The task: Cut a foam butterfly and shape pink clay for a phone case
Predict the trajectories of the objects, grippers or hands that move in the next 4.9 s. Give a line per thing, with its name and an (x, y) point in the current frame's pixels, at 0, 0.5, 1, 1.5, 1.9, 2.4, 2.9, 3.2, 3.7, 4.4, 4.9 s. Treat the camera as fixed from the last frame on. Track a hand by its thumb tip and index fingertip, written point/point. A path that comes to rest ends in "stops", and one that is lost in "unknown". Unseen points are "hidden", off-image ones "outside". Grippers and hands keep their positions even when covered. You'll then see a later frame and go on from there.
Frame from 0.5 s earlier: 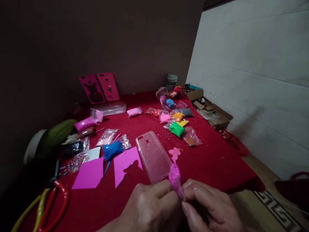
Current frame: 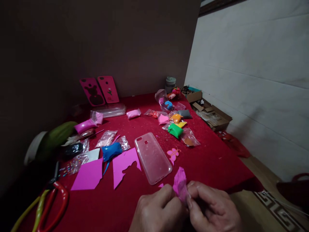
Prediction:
small clear bag of magenta clay: (181, 184) (180, 186) (179, 187) (178, 189) (180, 197) (179, 196) (178, 194) (179, 192) (179, 194) (184, 191) (183, 187)
left hand: (180, 203)/(177, 223) (166, 190)/(173, 199) (171, 183)/(169, 193) (167, 194)/(171, 203) (171, 202)/(177, 203) (171, 201)/(176, 206) (171, 200)/(172, 208) (171, 203)/(172, 205) (173, 210)/(173, 217) (172, 199)/(173, 207) (175, 198)/(173, 207)
right hand: (190, 197)/(190, 211) (193, 199)/(188, 211) (181, 197)/(174, 167) (180, 197)/(170, 168) (182, 208)/(169, 172) (175, 214)/(166, 181) (172, 211)/(167, 183) (174, 206)/(169, 179) (175, 208)/(171, 182) (178, 202)/(178, 187) (178, 199)/(177, 183)

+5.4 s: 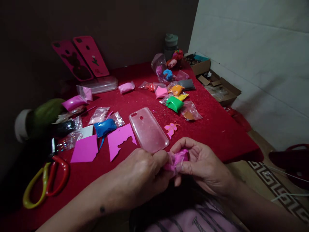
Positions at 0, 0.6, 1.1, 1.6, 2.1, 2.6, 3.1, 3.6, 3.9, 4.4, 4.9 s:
small clear bag of magenta clay: (178, 160) (180, 157) (181, 148) (204, 126) hidden hidden hidden hidden hidden hidden hidden
small piece of pink clay: (168, 166) (165, 158) (154, 143) (160, 137) (165, 141) (140, 128) (147, 132) (143, 126) (146, 124) (146, 126) (146, 127)
left hand: (167, 173)/(164, 179) (172, 167)/(169, 169) (153, 144)/(153, 146) (165, 137)/(166, 147) (172, 141)/(168, 153) (135, 132)/(142, 138) (146, 134)/(147, 139) (150, 127)/(148, 132) (148, 129)/(151, 130) (151, 129)/(151, 137) (151, 127)/(150, 137)
right hand: (174, 168)/(175, 153) (174, 168)/(175, 154) (178, 156)/(180, 146) (196, 130)/(198, 126) (170, 152)/(165, 132) (139, 133)/(131, 127) (142, 133)/(142, 132) (146, 127)/(137, 119) (146, 123)/(147, 122) (146, 128)/(146, 125) (147, 127)/(145, 125)

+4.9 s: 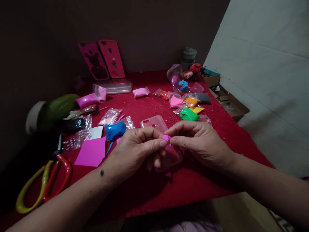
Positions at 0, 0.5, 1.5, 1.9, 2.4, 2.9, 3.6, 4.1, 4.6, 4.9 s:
small piece of pink clay: (166, 139) (166, 140) hidden hidden hidden hidden hidden (190, 148) hidden hidden
left hand: (172, 140)/(168, 150) (171, 143)/(170, 155) (182, 166)/(202, 149) outside/(242, 145) unknown
right hand: (168, 140)/(166, 137) (168, 144)/(162, 139) (184, 114)/(167, 124) (216, 141)/(164, 127) unknown

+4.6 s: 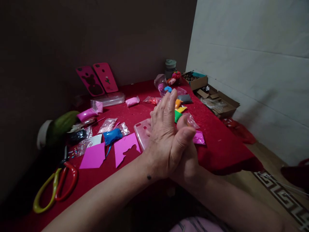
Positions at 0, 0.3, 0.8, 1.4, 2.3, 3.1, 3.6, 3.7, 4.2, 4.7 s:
small piece of pink clay: hidden hidden hidden (147, 141) (161, 135) (147, 123) (150, 127) (149, 127) stops
left hand: (195, 127)/(184, 92) (194, 128)/(181, 87) (184, 139)/(184, 99) (124, 105)/(160, 85) (148, 99)/(166, 111) (149, 126)/(147, 127) (151, 124)/(149, 131) (150, 124)/(148, 131) (151, 125)/(151, 130) (154, 129)/(149, 120)
right hand: (176, 113)/(151, 110) (176, 113)/(157, 100) (177, 109)/(157, 106) (169, 127)/(173, 97) (158, 132)/(161, 125) (146, 125)/(149, 128) (150, 128)/(151, 132) (150, 129)/(150, 130) (147, 126)/(153, 133) (146, 123)/(153, 129)

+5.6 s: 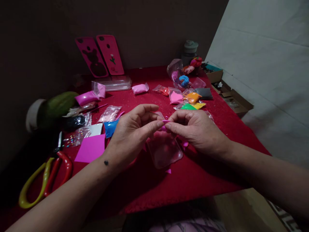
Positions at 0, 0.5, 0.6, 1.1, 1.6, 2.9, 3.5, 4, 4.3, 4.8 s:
left hand: (167, 120)/(162, 110) (165, 118)/(160, 108) (164, 118)/(158, 107) (168, 122)/(161, 110) (169, 124)/(162, 111) (168, 124)/(163, 112) (169, 124)/(162, 112) (170, 131)/(164, 115) (169, 127)/(162, 109) (170, 131)/(163, 112)
right hand: (163, 124)/(167, 130) (162, 125)/(167, 135) (163, 127)/(170, 136) (161, 132)/(162, 134) (165, 131)/(169, 139) (165, 129)/(169, 135) (166, 123)/(171, 132) (161, 126)/(169, 132) (166, 121)/(169, 129) (164, 125)/(169, 130)

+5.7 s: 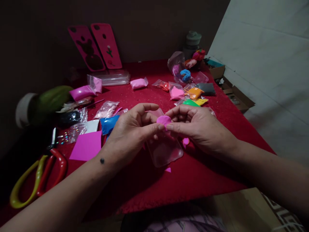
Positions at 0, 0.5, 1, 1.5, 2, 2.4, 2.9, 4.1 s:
small clear bag of magenta clay: hidden hidden hidden hidden hidden (212, 141) (216, 140) (197, 152)
small piece of pink clay: (164, 121) (164, 126) (166, 128) (167, 130) (167, 127) (162, 127) (156, 130) hidden
left hand: (169, 123)/(162, 109) (167, 123)/(161, 107) (167, 122)/(163, 109) (171, 126)/(166, 112) (173, 128)/(166, 111) (166, 123)/(162, 111) (164, 123)/(166, 119) (192, 154)/(189, 154)
right hand: (162, 127)/(166, 120) (165, 124)/(165, 115) (163, 130)/(165, 128) (166, 133)/(170, 137) (166, 133)/(171, 139) (177, 109)/(174, 113) (212, 144)/(205, 129) (192, 161)/(192, 132)

